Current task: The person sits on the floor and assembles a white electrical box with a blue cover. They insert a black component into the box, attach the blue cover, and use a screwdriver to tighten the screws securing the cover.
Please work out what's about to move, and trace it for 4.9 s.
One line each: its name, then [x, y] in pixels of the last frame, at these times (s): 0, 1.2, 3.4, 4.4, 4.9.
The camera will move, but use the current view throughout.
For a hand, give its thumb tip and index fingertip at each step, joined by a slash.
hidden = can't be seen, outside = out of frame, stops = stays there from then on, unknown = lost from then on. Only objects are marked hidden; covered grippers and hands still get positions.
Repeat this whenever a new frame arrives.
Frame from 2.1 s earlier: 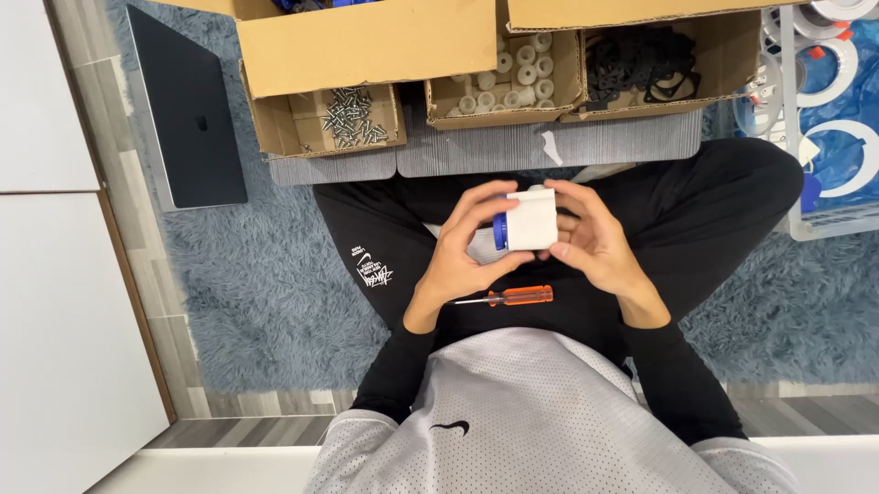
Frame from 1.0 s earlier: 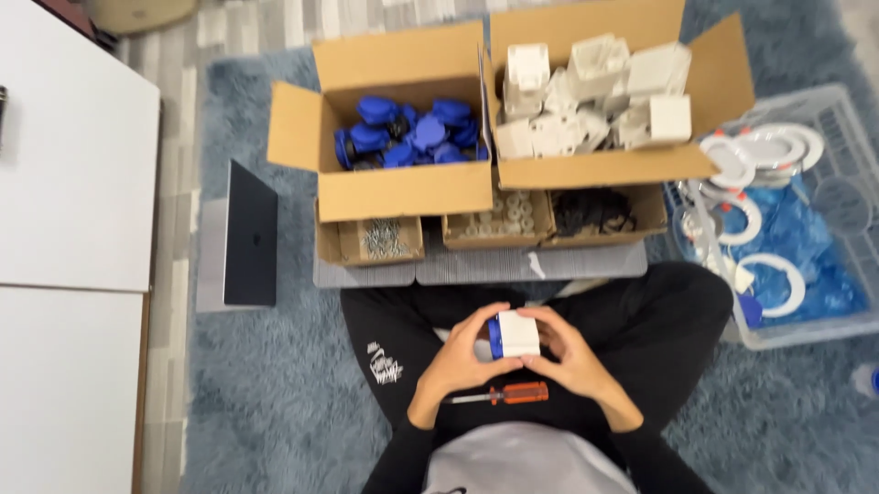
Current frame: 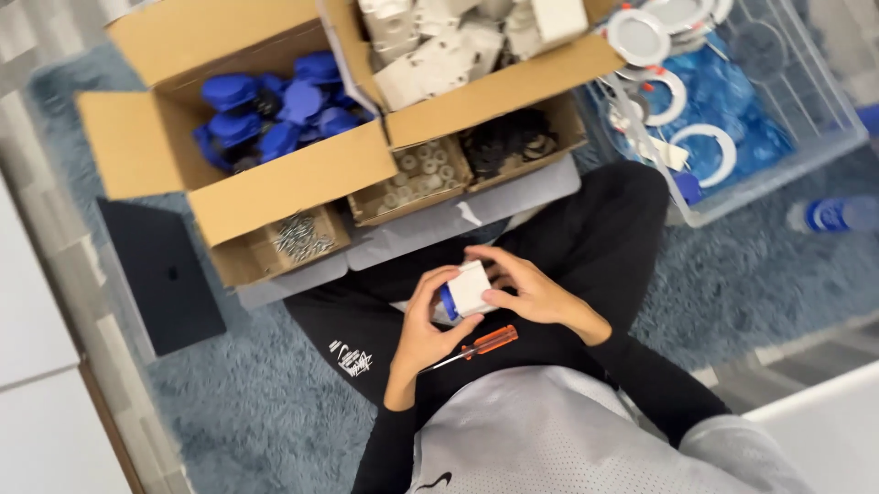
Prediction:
assembled white box with blue cover: [466, 291] [751, 137] hidden hidden hidden
left hand: [482, 319]/[458, 272] [484, 301]/[480, 274] unknown
right hand: [481, 294]/[468, 249] [733, 157]/[769, 99] [506, 162]/[500, 145] [512, 134]/[518, 118] [542, 165]/[544, 160]

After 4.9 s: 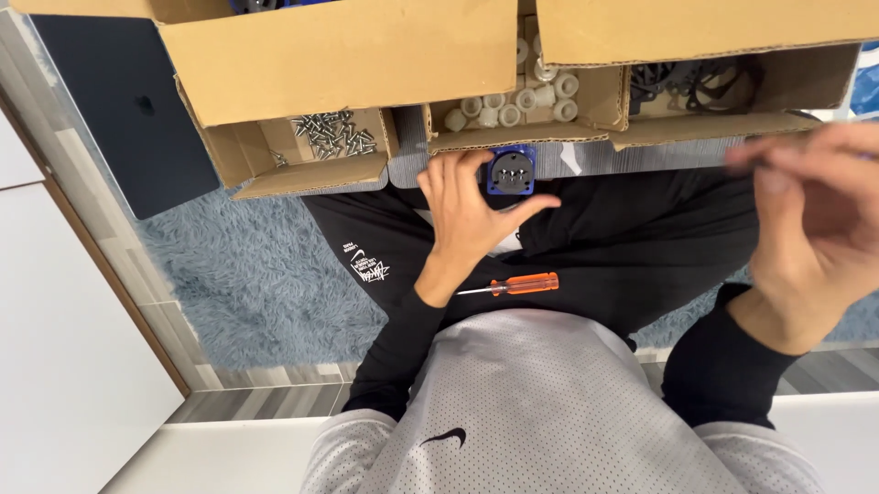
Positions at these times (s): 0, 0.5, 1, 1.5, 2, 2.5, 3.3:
black rubber gasket: [764, 145] [541, 232] [525, 216] [517, 175] stops
left hand: [557, 203]/[485, 159] [523, 249]/[527, 252] [506, 206]/[512, 206] [503, 189]/[511, 190] [503, 189]/[512, 184] [507, 192]/[511, 183] [495, 197]/[506, 199]
right hand: [768, 162]/[780, 157] [551, 215]/[563, 197] [537, 217]/[540, 204] [546, 186]/[541, 186] [542, 181]/[538, 182] [541, 184]/[538, 184] [554, 186]/[534, 190]

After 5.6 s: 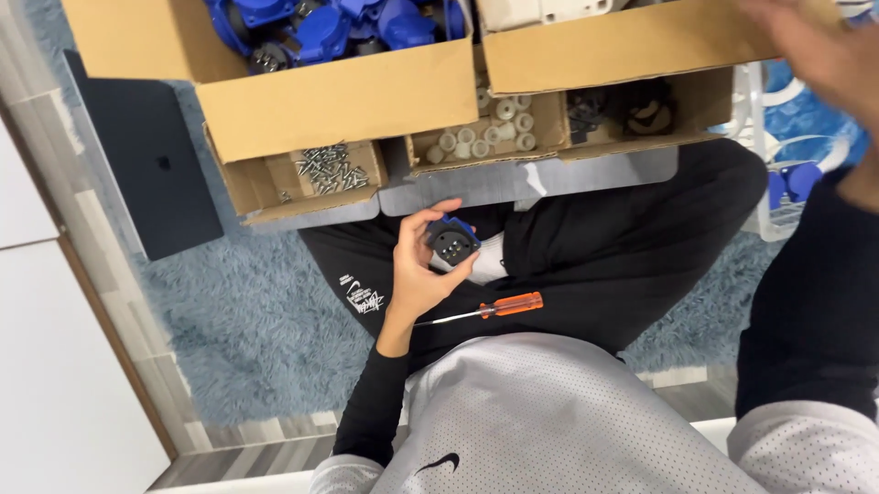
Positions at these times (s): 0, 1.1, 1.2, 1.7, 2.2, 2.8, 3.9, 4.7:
blue socket cover with black insert: [452, 242] [447, 231] [449, 232] [491, 212] [491, 209] [487, 243] [452, 266] [444, 273]
white electrical box housing: hidden [491, 208] [490, 207] [496, 193] [499, 195] [482, 215] [461, 239] [451, 242]
left hand: [478, 257]/[443, 220] [469, 248]/[434, 204] [466, 245]/[439, 200] [493, 230]/[493, 195] [491, 229]/[495, 194] [506, 262]/[473, 197] [458, 272]/[454, 215] [452, 285]/[437, 226]
right hand: [756, 5]/[749, 5] [493, 222]/[508, 212] [488, 223]/[508, 202] [491, 219]/[516, 189] [492, 220]/[519, 187] [487, 262]/[505, 212] [488, 165]/[500, 139] [471, 156]/[501, 129]

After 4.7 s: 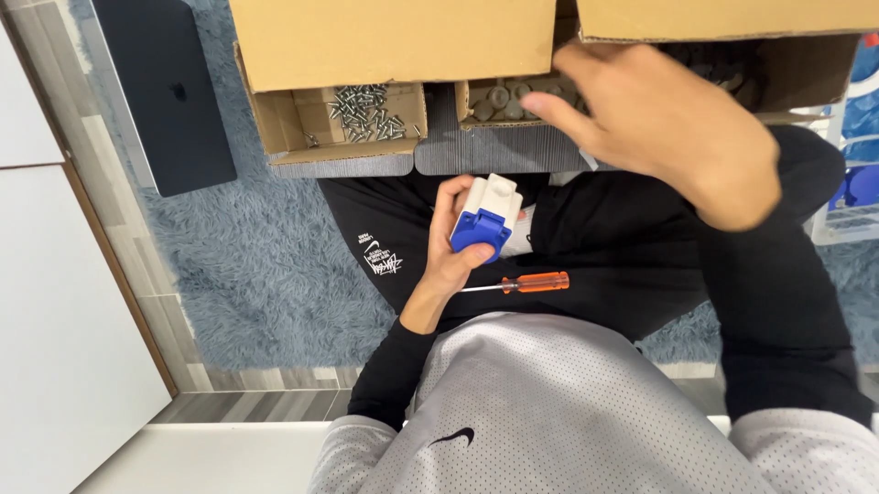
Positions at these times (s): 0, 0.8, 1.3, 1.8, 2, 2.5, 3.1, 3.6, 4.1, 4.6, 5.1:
blue socket cover with black insert: [479, 236] [485, 223] [495, 230] [506, 240] [525, 241] [527, 265] [524, 182] [523, 164] [520, 170] [516, 153] [516, 153]
white electrical box housing: [492, 203] [491, 194] [497, 198] [503, 207] [515, 211] [535, 235] [508, 155] [509, 140] [510, 146] stops
orange-handled screwdriver: [521, 284] [521, 284] [521, 284] [521, 284] [521, 284] [521, 284] [520, 283] [560, 271] [691, 182] [463, 116] [507, 133]
left hand: [490, 249]/[475, 184] [503, 237]/[481, 175] [514, 247]/[489, 178] [530, 261]/[497, 187] [544, 251]/[514, 183] [553, 270]/[555, 211] [542, 194]/[483, 145] [543, 175]/[483, 125] [541, 188]/[476, 129] [529, 182]/[479, 130] [520, 200]/[470, 140]
right hand: [532, 106]/[568, 80] [546, 206]/[544, 182] [545, 207]/[541, 190] [536, 207]/[537, 197] [553, 185]/[544, 205] [557, 182]/[541, 229] [532, 300]/[530, 276] [582, 294]/[564, 269] [783, 219]/[732, 148] [470, 140]/[494, 127] [524, 154]/[565, 129]

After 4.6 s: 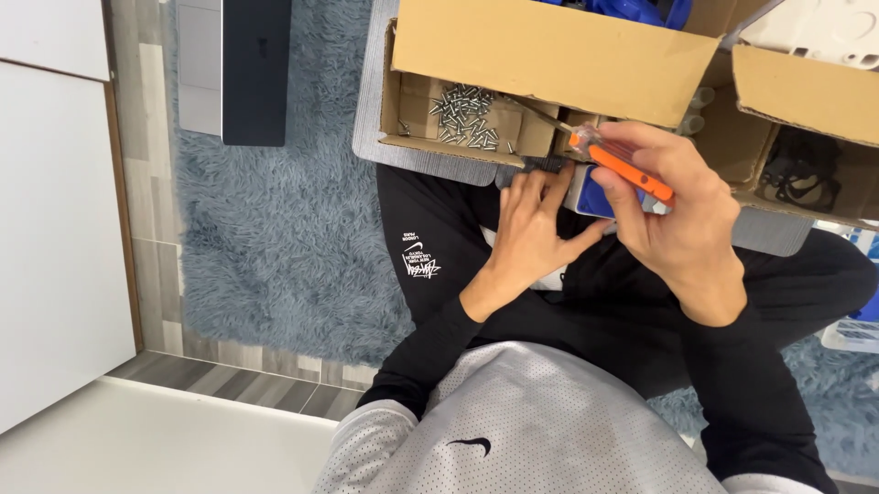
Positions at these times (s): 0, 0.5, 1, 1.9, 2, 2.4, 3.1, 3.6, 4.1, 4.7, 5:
orange-handled screwdriver: [597, 150] [656, 182] [766, 228] [783, 262] [785, 266] [860, 279] outside [832, 245] outside [824, 242] outside
small silver screw: hidden [513, 107] [519, 168] [543, 218] [547, 224] [615, 265] [682, 218] [662, 217] [698, 220] hidden hidden
left hand: [607, 225]/[570, 165] [596, 240]/[562, 172] [522, 216]/[516, 180] [544, 221]/[549, 212] [547, 224]/[555, 217] [616, 275]/[619, 258] [607, 213]/[615, 191] stops
right hand: [600, 173]/[627, 168] [666, 200]/[713, 187] [810, 238]/[857, 224] [836, 267]/[864, 248] [836, 277]/[872, 251] outside/[861, 234] [812, 241]/outside [712, 235]/[827, 200] [791, 270]/[851, 217] [705, 208]/[807, 208] [732, 241]/[837, 186]

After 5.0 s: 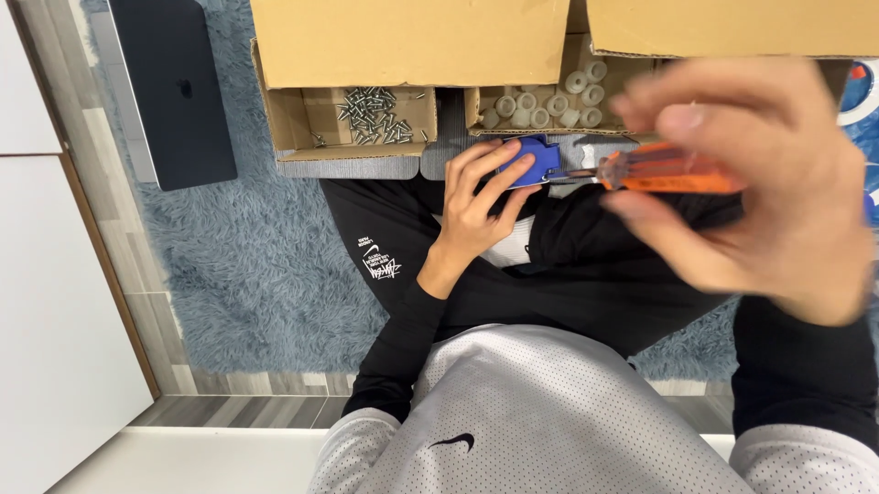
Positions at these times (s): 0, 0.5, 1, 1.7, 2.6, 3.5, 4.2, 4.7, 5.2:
orange-handled screwdriver: [629, 170] [632, 180] [626, 177] [624, 188] [622, 191] [612, 193] [608, 200] [610, 208] [605, 194]
right hand: [610, 188]/[667, 114] [604, 191]/[678, 134] [668, 196]/[674, 126] [550, 197]/[678, 174] [567, 192]/[664, 160] [551, 209]/[630, 160] [582, 219]/[614, 179] [655, 205]/[605, 185] [558, 224]/[624, 165]

